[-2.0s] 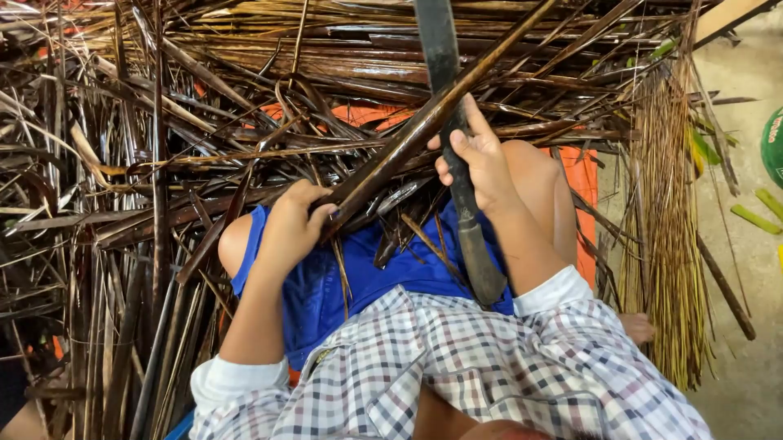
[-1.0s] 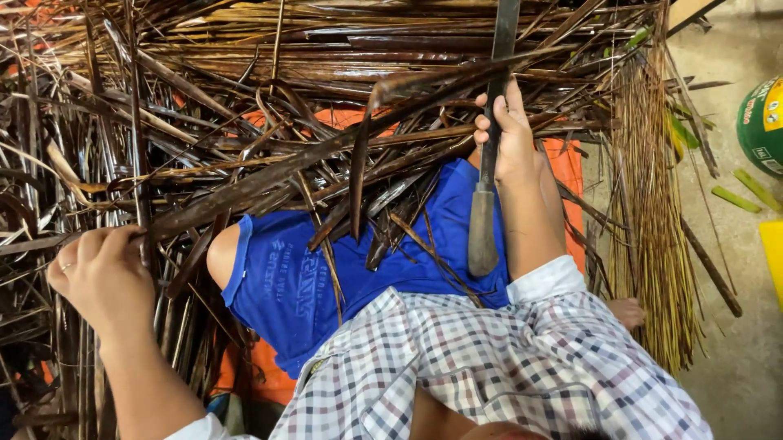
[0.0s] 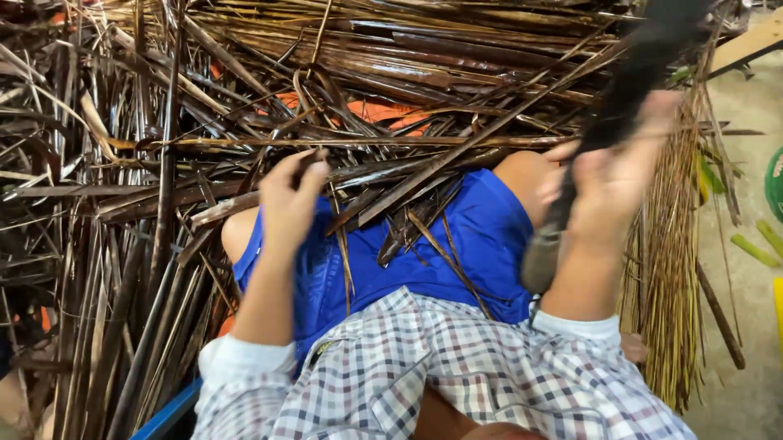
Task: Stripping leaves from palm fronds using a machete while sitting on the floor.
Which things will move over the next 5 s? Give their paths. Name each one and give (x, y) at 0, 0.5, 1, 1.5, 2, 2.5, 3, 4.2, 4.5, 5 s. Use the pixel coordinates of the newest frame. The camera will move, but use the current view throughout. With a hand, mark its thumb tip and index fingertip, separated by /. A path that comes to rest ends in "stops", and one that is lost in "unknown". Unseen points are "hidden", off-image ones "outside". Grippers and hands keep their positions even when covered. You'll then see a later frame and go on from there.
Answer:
dark-bladed machete: (608, 122) (385, 154) (394, 151) (466, 132) (440, 136) (434, 137) (450, 137) (519, 106) (529, 109) (558, 104)
brown palm leaflet with thin midrib: (477, 134) (478, 118) (477, 119) (504, 109) (508, 103) (516, 106) (504, 111) (477, 137) (413, 169) (323, 185)
left hand: (322, 167)/(323, 150) (388, 184)/(399, 161) (391, 184)/(408, 165) (366, 191)/(384, 169) (421, 166)/(422, 145) (416, 163)/(424, 162) (389, 187)/(399, 192) (259, 233)/(269, 225) (206, 242)/(217, 234) (103, 244)/(113, 236)
right hand: (597, 152)/(673, 95) (419, 201)/(415, 137) (423, 196)/(422, 137) (474, 162)/(483, 110) (456, 176)/(462, 121) (456, 190)/(458, 131) (465, 184)/(467, 124) (526, 135)/(534, 92) (534, 131)/(544, 89) (556, 124)/(580, 81)

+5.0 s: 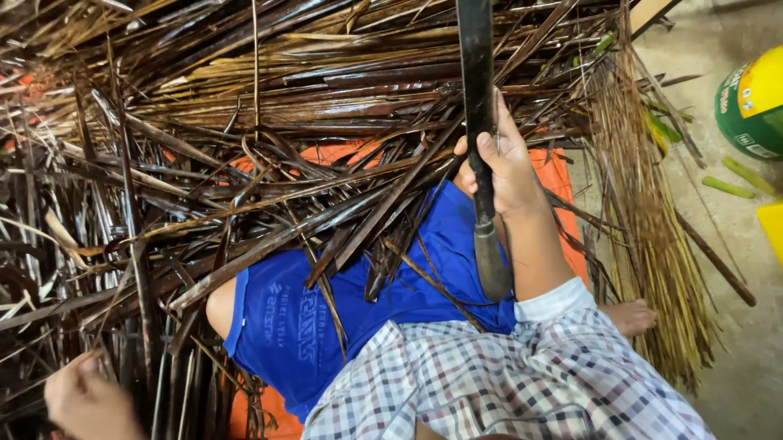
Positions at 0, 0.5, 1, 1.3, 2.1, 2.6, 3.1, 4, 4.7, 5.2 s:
dark-bladed machete: (480, 116) (338, 204) (328, 214) (344, 183) (398, 157) (387, 164) (390, 164) (409, 157) (418, 152) (410, 158)
brown palm leaflet with thin midrib: (294, 238) (418, 131) (387, 138) (415, 124) (413, 163) (408, 158) (407, 170) (368, 204) (304, 244) (169, 305)
left hand: (86, 360)/(94, 349) (321, 217)/(334, 220) (340, 229)/(350, 235) (330, 231)/(340, 224) (282, 267)/(294, 255) (359, 217)/(357, 203) (337, 226)/(340, 222) (285, 267)/(288, 264) (171, 332)/(173, 325) outside
right hand: (481, 136)/(494, 88) (373, 242)/(374, 168) (366, 244)/(350, 191) (381, 226)/(369, 171) (417, 199)/(414, 142) (409, 208)/(409, 152) (414, 210)/(414, 153) (423, 199)/(425, 142) (432, 190)/(437, 133) (424, 195)/(426, 135)

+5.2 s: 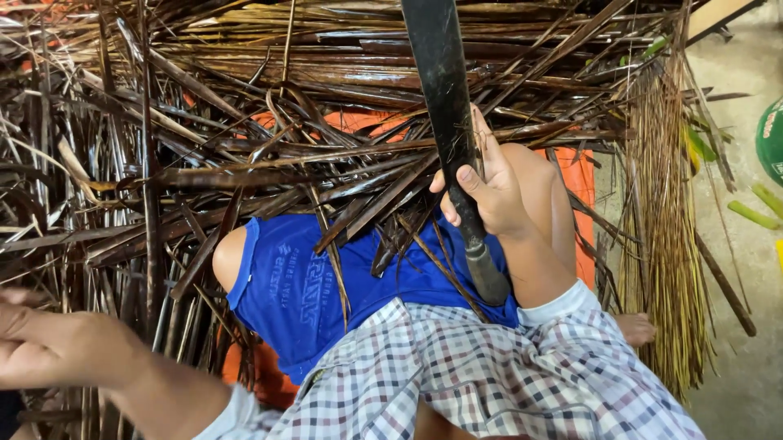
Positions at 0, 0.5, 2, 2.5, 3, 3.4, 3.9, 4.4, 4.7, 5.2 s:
dark-bladed machete: (450, 128) (373, 152) (411, 137) (390, 149) (373, 160) (447, 124) (356, 183) (377, 158) (439, 134) (353, 189)
brown palm leaflet with thin midrib: (184, 244) (347, 162) (381, 196) (367, 183) (355, 189) (296, 191) (314, 198) (318, 190) (311, 190) (316, 195)
left hand: outside (266, 178)/(276, 158) (341, 243)/(355, 230) (389, 171)/(398, 165) (358, 178)/(370, 178) (301, 187)/(306, 182) (330, 181)/(345, 184) (330, 182)/(341, 183) (315, 184)/(326, 180) (319, 191)/(332, 181)
right hand: (460, 170)/(470, 107) (405, 201)/(399, 139) (430, 179)/(428, 120) (419, 206)/(412, 140) (410, 213)/(392, 184) (451, 148)/(443, 138) (382, 216)/(366, 206) (403, 191)/(388, 173) (441, 169)/(435, 149) (380, 221)/(361, 212)

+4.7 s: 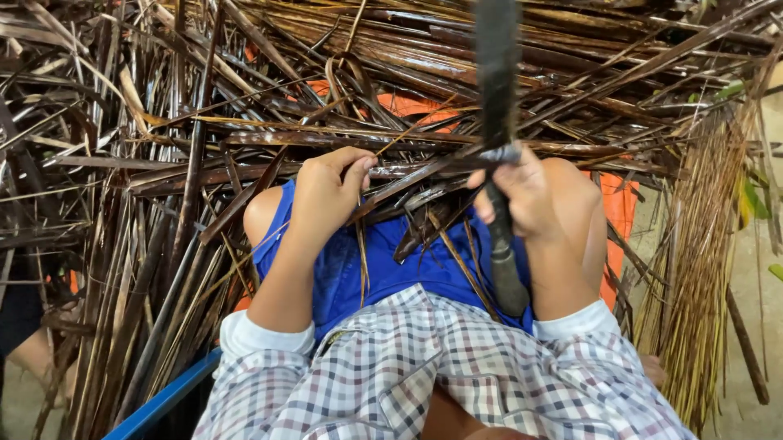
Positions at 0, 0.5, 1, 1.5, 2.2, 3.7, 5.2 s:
dark-bladed machete: (495, 137) (400, 173) (474, 162) (440, 205) stops
brown palm leaflet with thin midrib: (361, 165) (364, 172) (345, 167) (364, 176) (526, 281) (694, 293) hidden
left hand: (367, 160)/(377, 159) (368, 168)/(382, 161) (349, 165)/(357, 163) (380, 195)/(385, 198) (516, 275)/(518, 278) (531, 290)/(532, 281) (409, 208)/(425, 193)
right hand: (492, 171)/(490, 150) (423, 209)/(406, 197) (466, 158)/(463, 150) (484, 192)/(493, 136) (517, 188)/(515, 165) (688, 294)/(702, 286) (503, 42)/(496, 43)

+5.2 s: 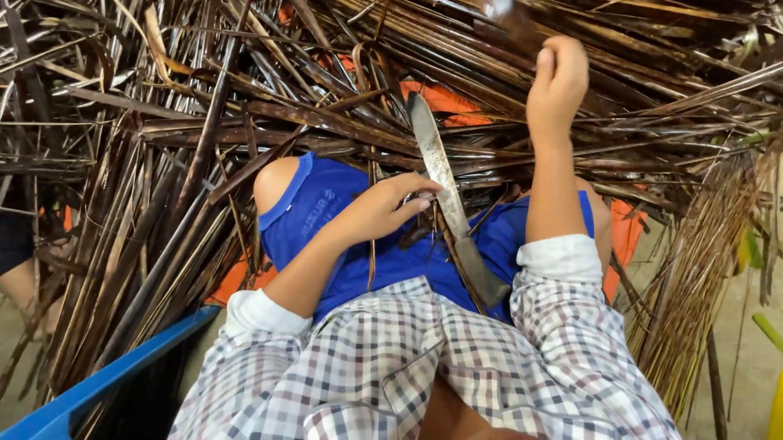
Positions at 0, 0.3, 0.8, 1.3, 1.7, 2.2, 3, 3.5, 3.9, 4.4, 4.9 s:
dark brown folded palm leaflet: (514, 18) (500, 20) (505, 46) (402, 24) (377, 26) (375, 20) (476, 10) (489, 8) (483, 13) stops
left hand: (428, 202)/(445, 190) (441, 188)/(456, 165) (458, 163)/(466, 154) (411, 121)/(387, 84) (391, 116)/(371, 85) (389, 114)/(372, 84) (488, 58)/(487, 45) (474, 57)/(491, 64) (464, 57)/(491, 80) (465, 57)/(495, 64) (462, 63)/(489, 60)
right hand: (550, 52)/(541, 50) (572, 62)/(565, 59) (533, 55)/(548, 33) (440, 163)/(453, 174) (439, 179)/(440, 176) (447, 177)/(456, 170) (464, 153)/(457, 138) (468, 154)/(468, 139) stops

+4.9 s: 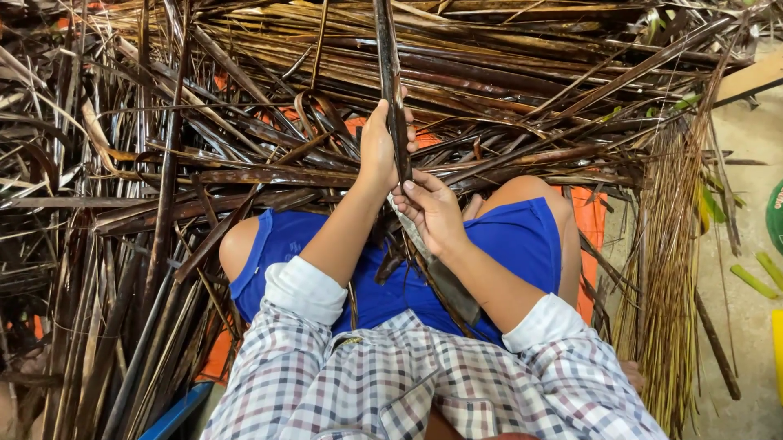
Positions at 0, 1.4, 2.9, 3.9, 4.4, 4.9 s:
dark brown palm leaflet: hidden hidden hidden (453, 63) (425, 32) (328, 83)
left hand: (383, 102)/(408, 94) (347, 151)/(356, 148) (356, 141)/(356, 130) (373, 164)/(372, 156) (381, 151)/(381, 137) (322, 54)/(345, 88)
right hand: (406, 184)/(405, 173) outside (486, 82)/(483, 85) (458, 87)/(452, 91) outside (379, 59)/(382, 39)

